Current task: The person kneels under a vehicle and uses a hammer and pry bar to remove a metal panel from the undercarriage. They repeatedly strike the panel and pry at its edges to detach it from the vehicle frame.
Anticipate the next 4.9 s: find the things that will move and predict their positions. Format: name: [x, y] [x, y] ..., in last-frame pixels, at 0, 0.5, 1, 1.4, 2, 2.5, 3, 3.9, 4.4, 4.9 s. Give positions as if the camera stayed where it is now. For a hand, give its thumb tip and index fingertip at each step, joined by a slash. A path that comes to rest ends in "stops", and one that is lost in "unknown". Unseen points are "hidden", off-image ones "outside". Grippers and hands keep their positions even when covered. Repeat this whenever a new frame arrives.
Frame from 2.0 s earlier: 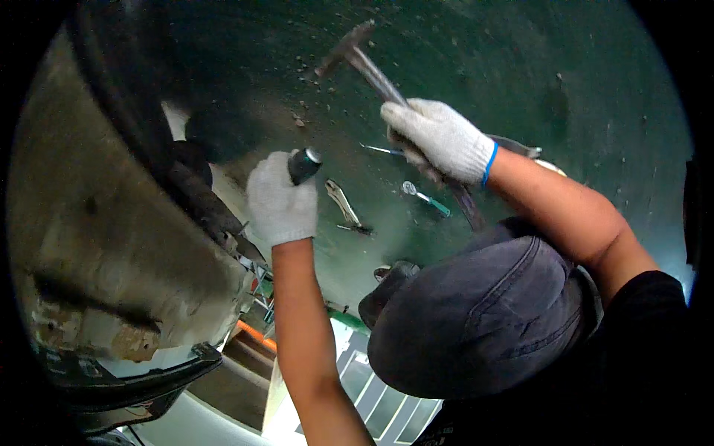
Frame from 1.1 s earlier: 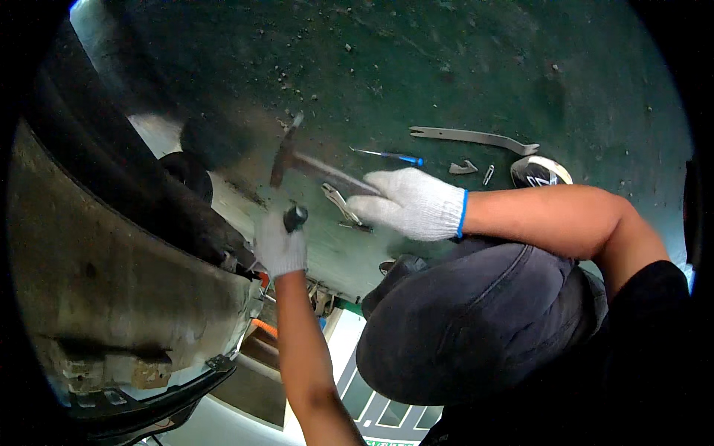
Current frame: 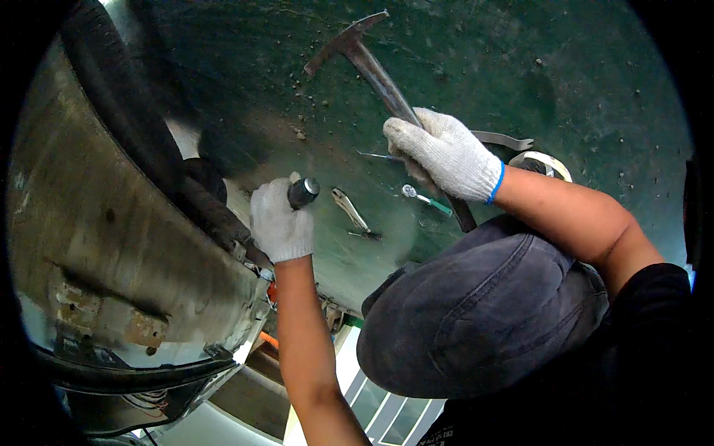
metal pick hammer: [393, 98] [367, 167] [364, 199] [374, 60] [406, 8] [398, 14] [398, 12] [384, 31] [386, 21] outside
large green-handled flat screwdriver: [299, 195] [292, 194] [285, 219] [282, 255] [287, 232] [272, 224] [263, 220] [273, 220] [342, 178] [381, 220]
left hand: [296, 179]/[291, 191] [289, 180]/[285, 186] [287, 211]/[280, 212] [283, 232]/[279, 232] [246, 259]/[248, 247] [246, 250]/[249, 241] [245, 240]/[249, 232] [241, 218]/[245, 212] [326, 148]/[336, 147] [370, 195]/[364, 182]
right hand: [388, 126]/[405, 154] [369, 192]/[387, 201] [373, 214]/[391, 214] [373, 74]/[394, 73] outside outside outside outside outside outside

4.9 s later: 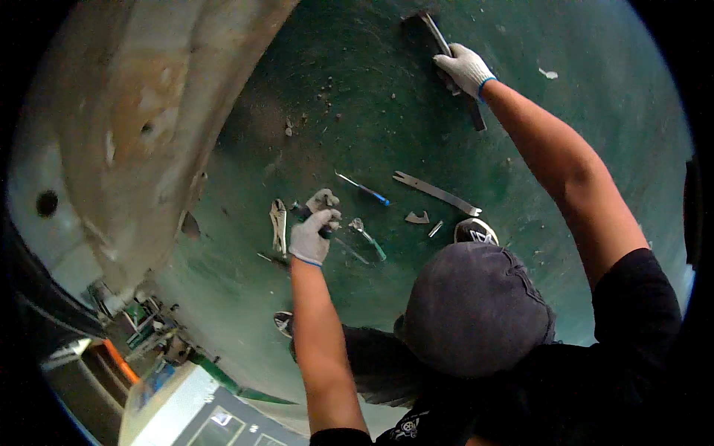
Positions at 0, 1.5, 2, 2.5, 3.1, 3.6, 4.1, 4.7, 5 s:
metal pick hammer: [452, 64] [470, 96] stops
large green-handled flat screwdriver: [332, 236] [340, 258] stops
silver locking pliers: [279, 224] [296, 221] [270, 205] [224, 219] [207, 232] [211, 242] [220, 226] [255, 225] [269, 202]
left hand: [328, 211]/[326, 198] [315, 221]/[311, 220] [291, 242]/[298, 250] [246, 246]/[257, 244] [234, 261]/[237, 250] [218, 243]/[225, 229] [208, 220]/[216, 209] [231, 203]/[237, 194] [247, 179]/[249, 172]
right hand: [436, 58]/[443, 63] [352, 235]/[359, 222] [313, 211]/[323, 212] [272, 219]/[286, 230] [249, 234]/[262, 236] [246, 252]/[263, 253] [269, 247]/[267, 248] [292, 232]/[316, 251] [309, 222]/[337, 218]

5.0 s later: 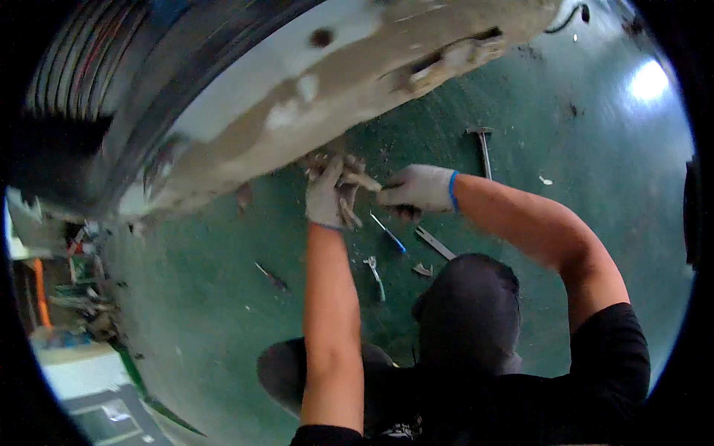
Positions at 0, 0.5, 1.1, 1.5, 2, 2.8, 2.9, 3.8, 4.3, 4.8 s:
silver locking pliers: [346, 182] [371, 156] [353, 144] [371, 134] [358, 149] [342, 176] [349, 167] [257, 183] [335, 167] [328, 175]
left hand: [336, 159]/[338, 156] [366, 140]/[376, 143] [362, 136]/[376, 141] [383, 117]/[396, 133] [359, 133]/[367, 136] [284, 173]/[293, 175] [230, 209]/[248, 202] [145, 115]/[145, 34] [134, 103]/[127, 44] [138, 104]/[130, 42]
right hand: [380, 201]/[393, 212] [384, 216]/[401, 161] [371, 209]/[386, 146] [392, 191]/[400, 141] [384, 201]/[396, 184] [341, 226]/[365, 207] [369, 203]/[378, 172] [236, 223]/[240, 233] [338, 178]/[331, 189] [321, 181]/[308, 193]

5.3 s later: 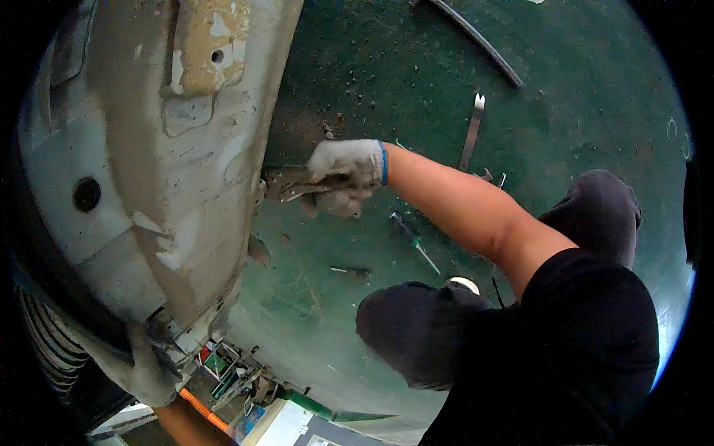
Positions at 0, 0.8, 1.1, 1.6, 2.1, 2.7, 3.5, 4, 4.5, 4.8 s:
silver locking pliers: [306, 184] [285, 213] [315, 183] [267, 219] [261, 217] [260, 222] [275, 197] [280, 206] [280, 192] [312, 204]
left hand: [123, 324]/[69, 303] [129, 315]/[66, 286] [125, 318]/[69, 298] [119, 319]/[68, 303] [118, 316]/[65, 298] [114, 316]/[66, 302] [134, 333]/[89, 367] [279, 252]/[272, 234] [281, 225]/[278, 211] [268, 231]/[269, 223]
right hand: [307, 192]/[311, 219] [284, 245]/[283, 246] [314, 178]/[322, 203] [267, 259]/[261, 246] [271, 262]/[272, 257] [271, 259]/[274, 252] [276, 245]/[281, 232] [275, 239]/[282, 221] [279, 224]/[287, 218] [322, 221]/[327, 219]

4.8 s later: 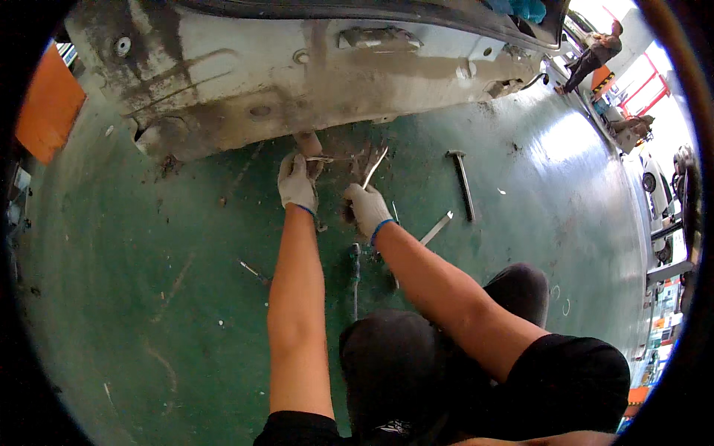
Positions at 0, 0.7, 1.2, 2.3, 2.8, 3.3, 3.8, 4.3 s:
silver locking pliers: [363, 169] [394, 147] [379, 144] [400, 140] [406, 137] [410, 131] [420, 131] [420, 134]
left hand: [297, 155]/[303, 153] [379, 124]/[386, 125] [347, 117]/[351, 112] [395, 118]/[396, 125] [407, 115]/[410, 116] [406, 114]/[417, 119] [412, 117]/[418, 122] [418, 120]/[424, 123]
right hand: [351, 187]/[347, 193] [420, 149]/[416, 152] [416, 143]/[412, 147] [413, 142]/[402, 144] [416, 135]/[406, 137] [423, 136]/[416, 137] [444, 167]/[445, 137] [442, 158]/[437, 146]

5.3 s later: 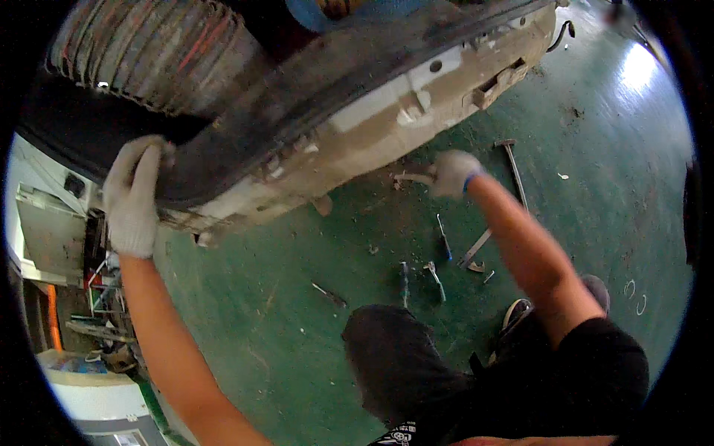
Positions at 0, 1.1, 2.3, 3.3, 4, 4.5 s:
silver locking pliers: [417, 177] [386, 186] [426, 179] [396, 187] [418, 182] [378, 192]
left hand: [153, 152]/[161, 144] [208, 109]/[207, 121] [215, 125]/[227, 96] [202, 118]/[213, 148] [206, 140]/[217, 153] [208, 112]/[207, 118]
right hand: [437, 194]/[444, 186] [371, 227]/[398, 210] [420, 190]/[437, 182] [375, 206]/[388, 208] [427, 196]/[434, 200] [373, 208]/[379, 219]

